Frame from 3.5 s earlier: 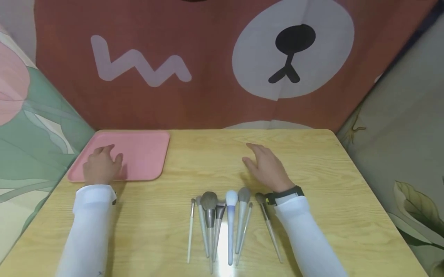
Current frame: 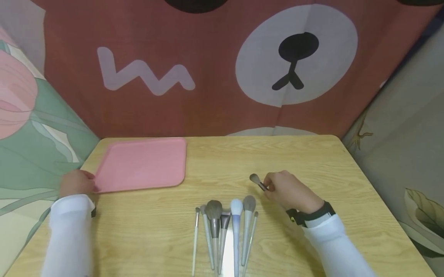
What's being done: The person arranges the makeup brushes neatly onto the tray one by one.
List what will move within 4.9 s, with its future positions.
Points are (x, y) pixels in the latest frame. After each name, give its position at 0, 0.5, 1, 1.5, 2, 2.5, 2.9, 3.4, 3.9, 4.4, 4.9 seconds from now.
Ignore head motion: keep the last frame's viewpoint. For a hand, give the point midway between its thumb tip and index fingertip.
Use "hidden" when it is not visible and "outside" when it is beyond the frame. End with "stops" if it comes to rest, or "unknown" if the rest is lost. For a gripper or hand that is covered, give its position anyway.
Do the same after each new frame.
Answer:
pink plastic tray: (143, 164) (153, 164) (165, 164) (173, 164) (179, 165) (188, 165) (196, 164) (206, 164) (216, 164) (224, 164) (227, 165)
medium makeup brush with dark ferrule: (271, 195) (274, 190) (275, 188) (272, 177) (274, 175) stops
left hand: (94, 182) (104, 183) (116, 183) (124, 184) (132, 183) (142, 181) (151, 181) (162, 183) (173, 184) (179, 182) (183, 182)
right hand: (267, 192) (267, 186) (269, 182) (267, 170) (269, 170) (269, 171) (270, 170) (271, 169) stops

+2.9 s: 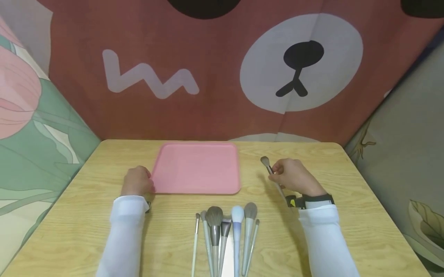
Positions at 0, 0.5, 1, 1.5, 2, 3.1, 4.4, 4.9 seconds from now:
pink plastic tray: (198, 168) (207, 168) (218, 168) (225, 169) stops
medium makeup brush with dark ferrule: (277, 181) (278, 181) (278, 180) (278, 180) (274, 179) (262, 169) stops
left hand: (152, 184) (162, 186) (174, 187) (180, 186) stops
right hand: (272, 176) (274, 175) (274, 173) (274, 172) (272, 172) (264, 162) stops

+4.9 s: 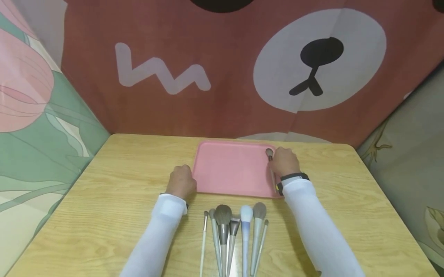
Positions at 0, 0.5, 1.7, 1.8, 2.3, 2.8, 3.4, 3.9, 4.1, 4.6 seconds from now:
thin small-tipped makeup brush: (261, 249) (261, 249) (261, 249) (261, 249) (261, 249) (260, 249) (279, 245) (279, 241) stops
right hand: (276, 164) (275, 169) (269, 226) (268, 233) (269, 241) (270, 238) (276, 235) (281, 241) (281, 242) (284, 239)

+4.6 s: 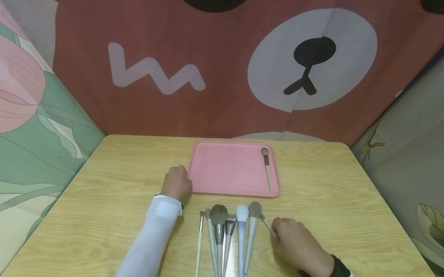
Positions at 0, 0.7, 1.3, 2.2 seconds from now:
thin small-tipped makeup brush: (277, 237) (285, 220) (273, 206) hidden
right hand: (279, 238) (282, 210) (271, 199) unknown

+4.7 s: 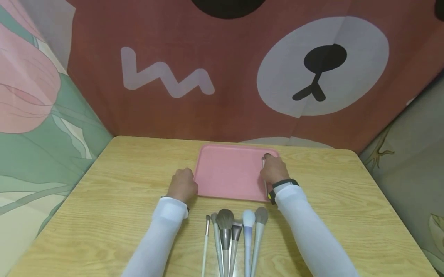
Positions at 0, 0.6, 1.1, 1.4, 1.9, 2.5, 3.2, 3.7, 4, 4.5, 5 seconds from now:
gray fluffy makeup brush with pale handle: (257, 242) (257, 242) (257, 242) (257, 242) (257, 242) (257, 242) (257, 242) (257, 242) (257, 242) (258, 244) (269, 240)
right hand: (267, 165) (267, 164) (267, 165) (268, 164) (270, 179) (272, 186) (271, 203) (265, 227) (262, 233) (262, 232) (271, 228)

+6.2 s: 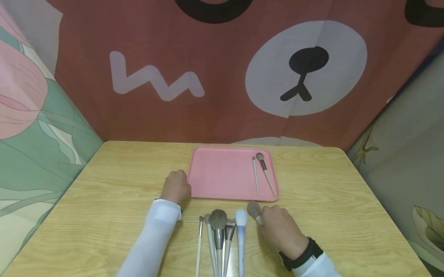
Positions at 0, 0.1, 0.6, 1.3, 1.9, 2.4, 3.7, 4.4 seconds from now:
gray fluffy makeup brush with pale handle: (267, 232) (267, 232) (268, 231) (267, 224) (264, 214) (259, 200) (247, 176) (246, 174)
right hand: (266, 225) (266, 225) (267, 224) (263, 218) (259, 209) (255, 193) (250, 168) (250, 165)

